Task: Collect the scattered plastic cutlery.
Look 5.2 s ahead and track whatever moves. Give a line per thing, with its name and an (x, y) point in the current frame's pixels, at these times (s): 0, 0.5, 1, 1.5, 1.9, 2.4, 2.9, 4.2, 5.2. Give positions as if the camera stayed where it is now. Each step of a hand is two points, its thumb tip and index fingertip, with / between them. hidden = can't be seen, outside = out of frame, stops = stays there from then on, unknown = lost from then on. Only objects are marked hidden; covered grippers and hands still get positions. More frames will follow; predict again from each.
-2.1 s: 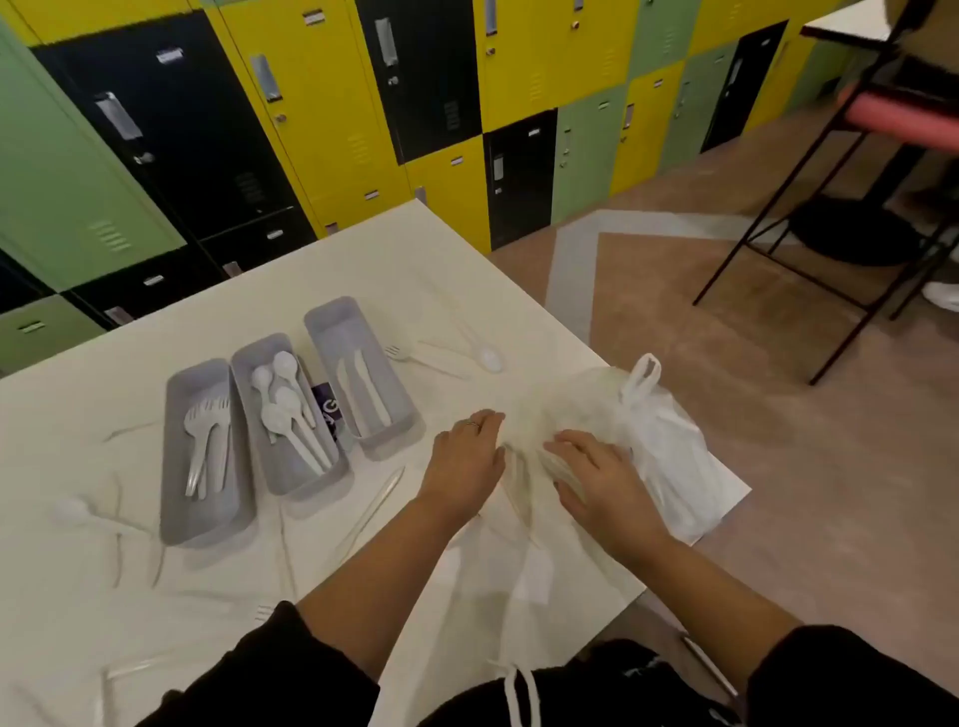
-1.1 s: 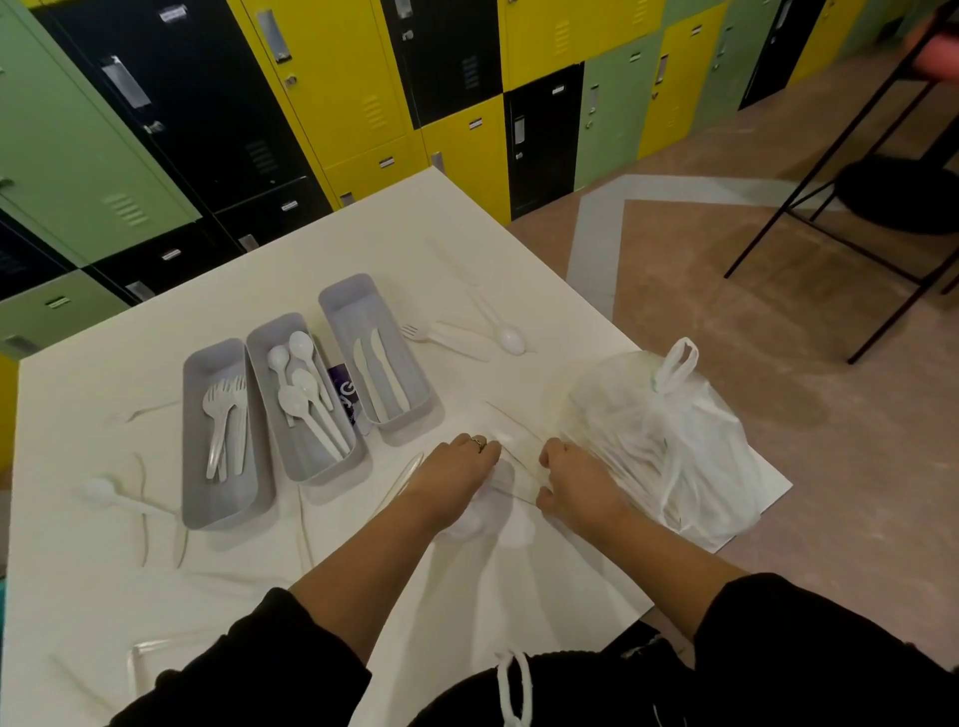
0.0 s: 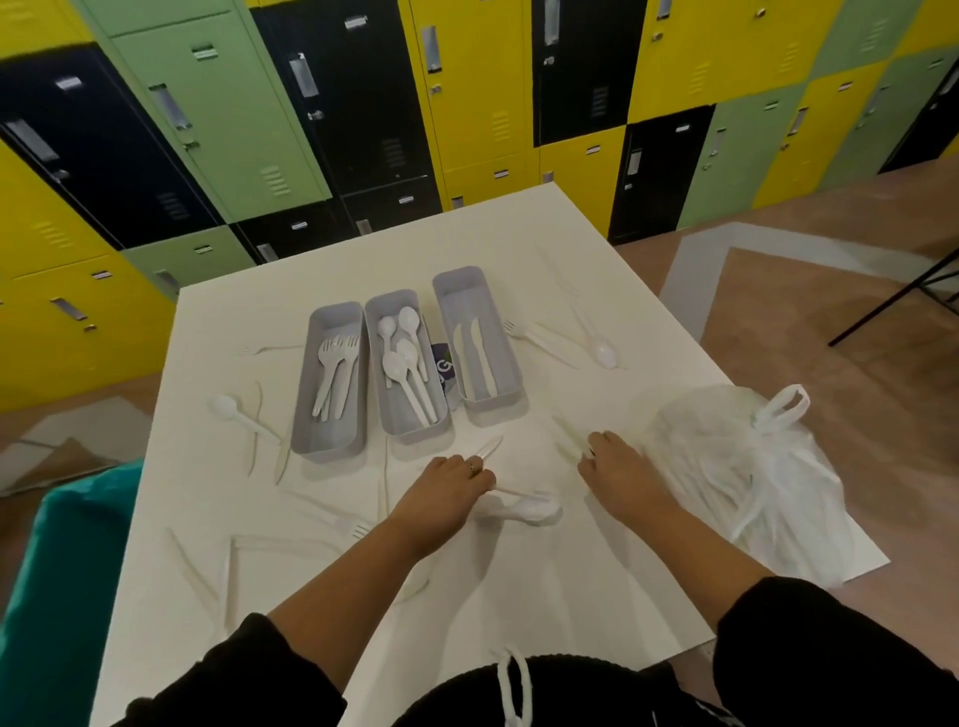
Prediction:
bunch of white plastic cutlery: (521, 510) (521, 510) (525, 516) (447, 479) (394, 471) (416, 458) (420, 460) (367, 498) (287, 585)
bunch of white plastic knives: (572, 438) (525, 444) (550, 434) (493, 432) (452, 475) (467, 486) (495, 474) (366, 592) (367, 487)
white plastic spoon: hidden (203, 614) (203, 614) (203, 614) (203, 614) (203, 614) (203, 614) (203, 614) (189, 660)
white plastic knife: (485, 450) (485, 450) (485, 450) (485, 450) (485, 450) (464, 515) hidden hidden hidden
left hand: (465, 484)/(491, 477) (492, 457)/(490, 407) (495, 510)/(501, 497) (417, 508)/(407, 505) (378, 477)/(361, 475) (412, 476)/(380, 474) (409, 493)/(391, 491) (325, 497)/(328, 489) (221, 613)/(244, 582)
right hand: (586, 453)/(590, 463) (532, 463)/(520, 471) (551, 467)/(540, 460) (502, 450)/(482, 456) (471, 490)/(456, 465) (493, 495)/(492, 484) (501, 492)/(506, 488) (381, 599)/(379, 575) (379, 519)/(382, 525)

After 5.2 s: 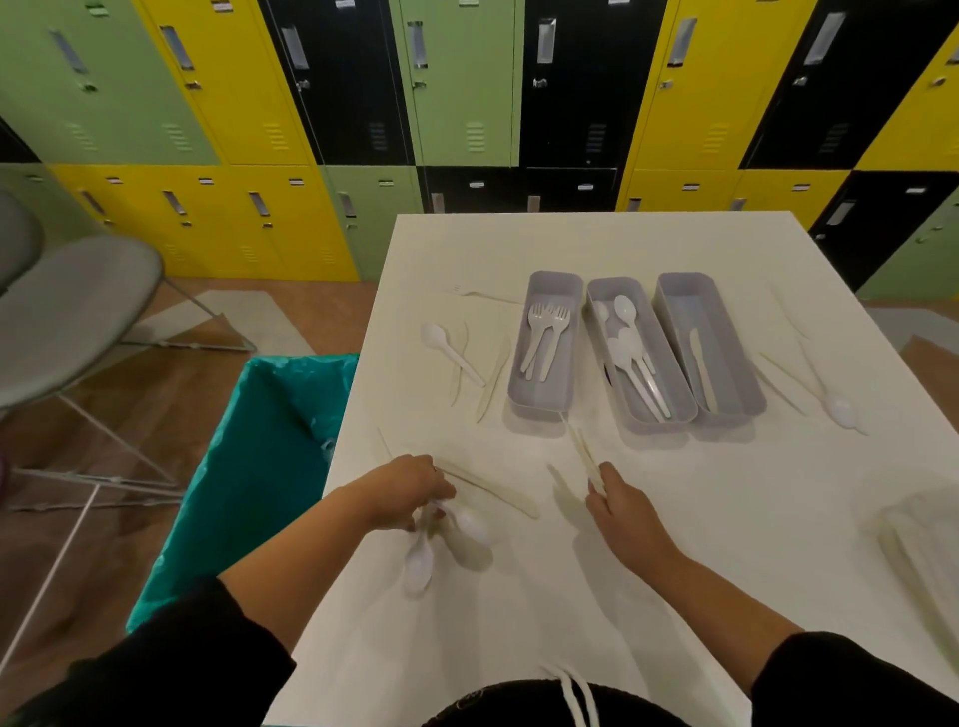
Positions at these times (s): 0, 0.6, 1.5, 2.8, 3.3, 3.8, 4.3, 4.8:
bunch of white plastic cutlery: (457, 517) (499, 464) (519, 457) (412, 369) (452, 332) (454, 333) (466, 334) (499, 349)
bunch of white plastic knives: (586, 459) (573, 464) (592, 484) (524, 437) (523, 418) (513, 377) (530, 382) (553, 384)
white plastic spoon: (448, 348) (448, 348) (448, 348) (448, 348) (436, 332) hidden hidden hidden
left hand: (420, 521)/(439, 501) (479, 458)/(473, 450) (494, 460)/(490, 453) (420, 387)/(405, 396) (462, 352)/(435, 356) (443, 362)/(433, 354) (451, 358)/(442, 358) (500, 367)/(478, 376)
right hand: (589, 492)/(598, 500) (565, 482)/(558, 491) (585, 493)/(570, 499) (526, 464)/(513, 466) (516, 436)/(503, 438) (503, 391)/(490, 390) (531, 407)/(531, 403) (550, 413)/(553, 408)

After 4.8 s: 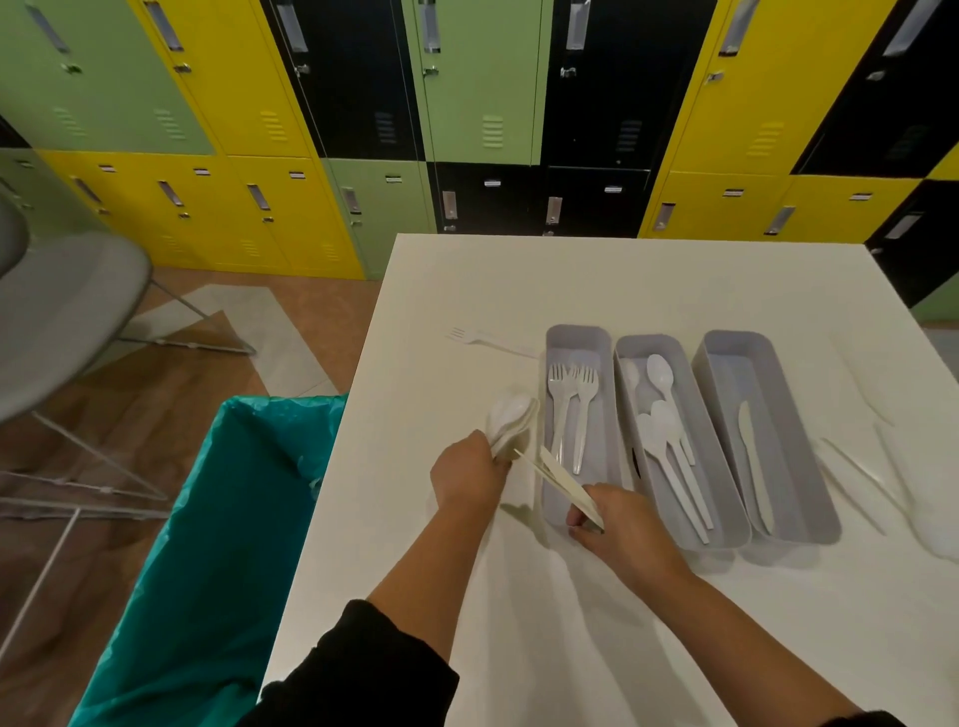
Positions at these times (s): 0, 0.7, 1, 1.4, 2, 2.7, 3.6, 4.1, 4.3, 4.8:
bunch of white plastic cutlery: (505, 423) (506, 422) (483, 391) (434, 379) (412, 382) (626, 358) (792, 405) (816, 404) (799, 407) (788, 405)
bunch of white plastic knives: (569, 487) (642, 455) (650, 426) (520, 340) (459, 340) (738, 346) (833, 456) (927, 415) (901, 449) (932, 458)
white plastic fork: (851, 498) (851, 498) (851, 498) (851, 498) (851, 498) (851, 498) (816, 447) hidden hidden hidden
left hand: (505, 448)/(479, 455) (497, 450)/(480, 451) (488, 421)/(473, 413) (456, 392)/(454, 397) (428, 387)/(432, 401) (647, 375)/(648, 388) (813, 422)/(813, 439) (847, 422)/(843, 432) (825, 414)/(819, 429) (818, 410)/(808, 420)
right hand: (563, 525)/(568, 520) (634, 478)/(642, 472) (645, 444)/(645, 452) (537, 349)/(536, 343) (480, 356)/(476, 358) (701, 360)/(701, 384) (824, 486)/(832, 488) (890, 440)/(876, 441) (933, 465)/(882, 442) (930, 476)/(929, 471)

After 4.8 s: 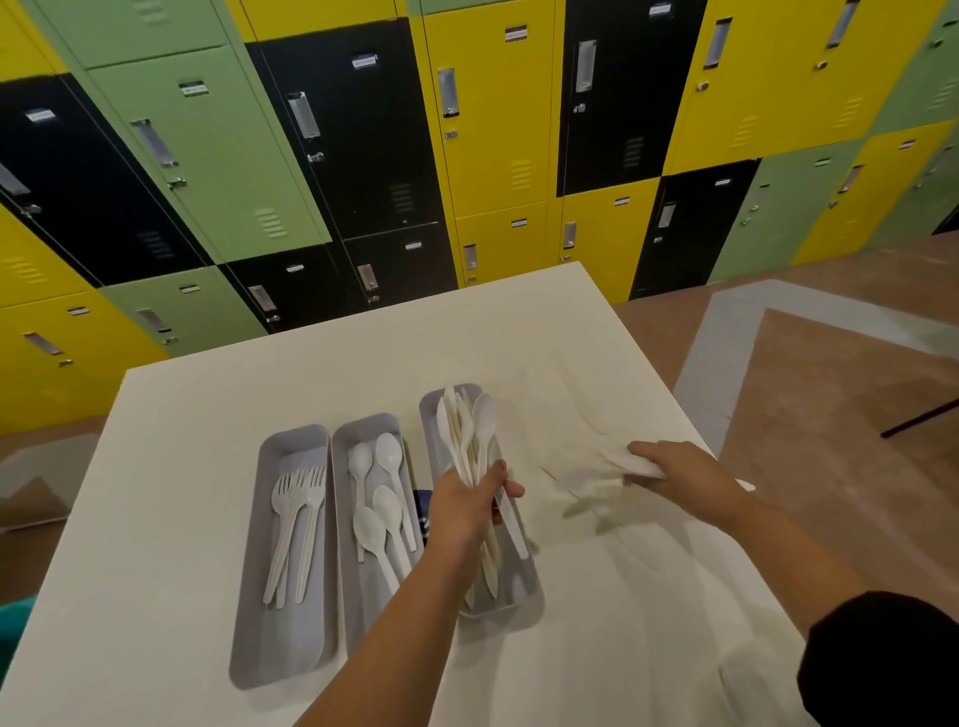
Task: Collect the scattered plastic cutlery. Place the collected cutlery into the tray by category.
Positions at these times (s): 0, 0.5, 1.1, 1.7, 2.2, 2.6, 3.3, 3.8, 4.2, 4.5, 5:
bunch of white plastic cutlery: (474, 462) (478, 460) (493, 460) (462, 462) (432, 475) (323, 473) (263, 619) (229, 636) (226, 624) (244, 618) (238, 598)
bunch of white plastic knives: (626, 463) (599, 476) (565, 429) (588, 392) (607, 433) (567, 476) (366, 611) (342, 592) (300, 582) (300, 563) hidden
left hand: (496, 460)/(500, 468) (504, 465)/(505, 480) (526, 467)/(532, 472) (494, 471)/(502, 481) (459, 479)/(464, 489) (345, 479)/(357, 477) (308, 688)/(324, 651) (272, 658)/(283, 652) (264, 631)/(285, 592) (262, 619)/(304, 594) (263, 619)/(281, 593)
right hand: (628, 481)/(628, 476) (588, 516)/(611, 490) (534, 461)/(533, 470) (582, 416)/(604, 406) (603, 456)/(616, 462) (543, 517)/(552, 516) (344, 660)/(344, 619) (318, 582)/(302, 587) (266, 615)/(245, 599) (263, 586)/(252, 586) (288, 540)/(266, 557)

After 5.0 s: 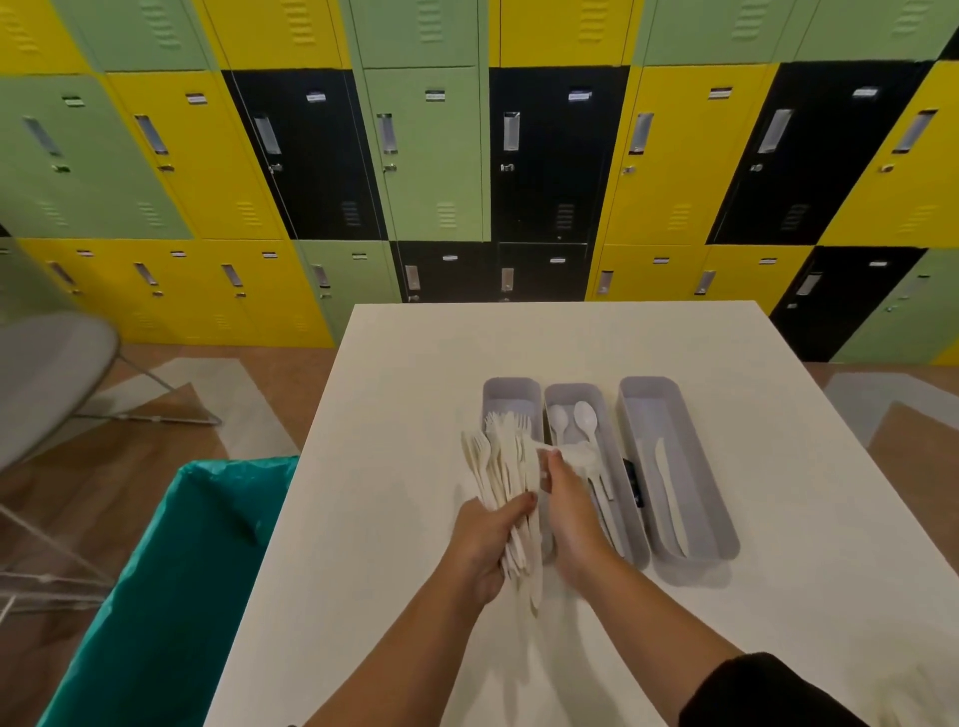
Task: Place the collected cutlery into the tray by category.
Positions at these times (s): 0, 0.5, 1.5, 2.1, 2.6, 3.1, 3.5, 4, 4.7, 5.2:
bunch of white plastic cutlery: (506, 483) (498, 478) (523, 474) (553, 483) (556, 480) (529, 476) (536, 476) (548, 472) (556, 482) (572, 480)
white plastic knife: hidden hidden (554, 466) (694, 463) (681, 478) (681, 478) hidden hidden hidden hidden
white plastic knife: hidden hidden hidden hidden hidden (584, 494) (677, 464) (696, 482) hidden hidden
left hand: (533, 501)/(532, 490) (523, 497)/(521, 485) (566, 502)/(555, 482) (586, 500)/(585, 503) (586, 501)/(585, 487) (568, 497)/(562, 491) (575, 500)/(576, 503) (590, 486)/(580, 483) (595, 500)/(594, 509) (601, 504)/(601, 522)
right hand: (552, 450)/(519, 461) (573, 445)/(566, 447) (540, 487)/(545, 489) (691, 470)/(674, 467) (590, 491)/(583, 482) (576, 505)/(562, 496) (688, 481)/(670, 473) (577, 517)/(583, 492) (669, 450)/(678, 438) (577, 475)/(580, 477)

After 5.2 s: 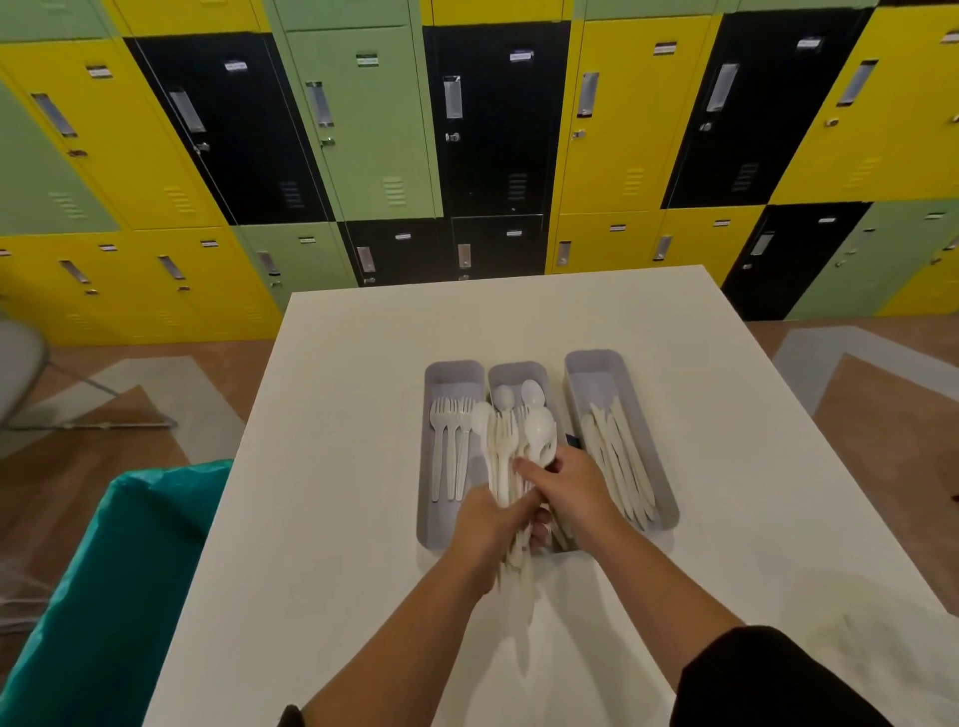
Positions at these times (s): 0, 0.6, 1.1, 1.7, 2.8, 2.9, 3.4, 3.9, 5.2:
bunch of white plastic cutlery: (509, 465) (467, 463) (450, 464) (409, 473) (407, 471) (406, 471) (386, 469) (421, 467) (481, 457)
white plastic spoons: (539, 442) (549, 450) (528, 462) (518, 459) (518, 459) (518, 459) (518, 459) hidden hidden
white plastic fork: hidden hidden hidden hidden hidden (434, 448) (461, 456) hidden hidden
white plastic knives: hidden hidden hidden hidden hidden hidden hidden (469, 453) (530, 455)
left hand: (538, 488)/(539, 505) (491, 485)/(498, 486) (466, 480)/(472, 480) (430, 486)/(441, 487) (433, 485)/(445, 491) (437, 484)/(444, 484) (408, 491)/(421, 495) (452, 491)/(462, 485) (519, 478)/(540, 477)
right hand: (515, 459)/(520, 461) (549, 449)/(545, 430) (542, 442)/(551, 407) (477, 451)/(469, 427) (458, 445)/(457, 428) (426, 461)/(428, 456) (451, 449)/(448, 453) (455, 453)/(444, 468) (520, 447)/(510, 452)

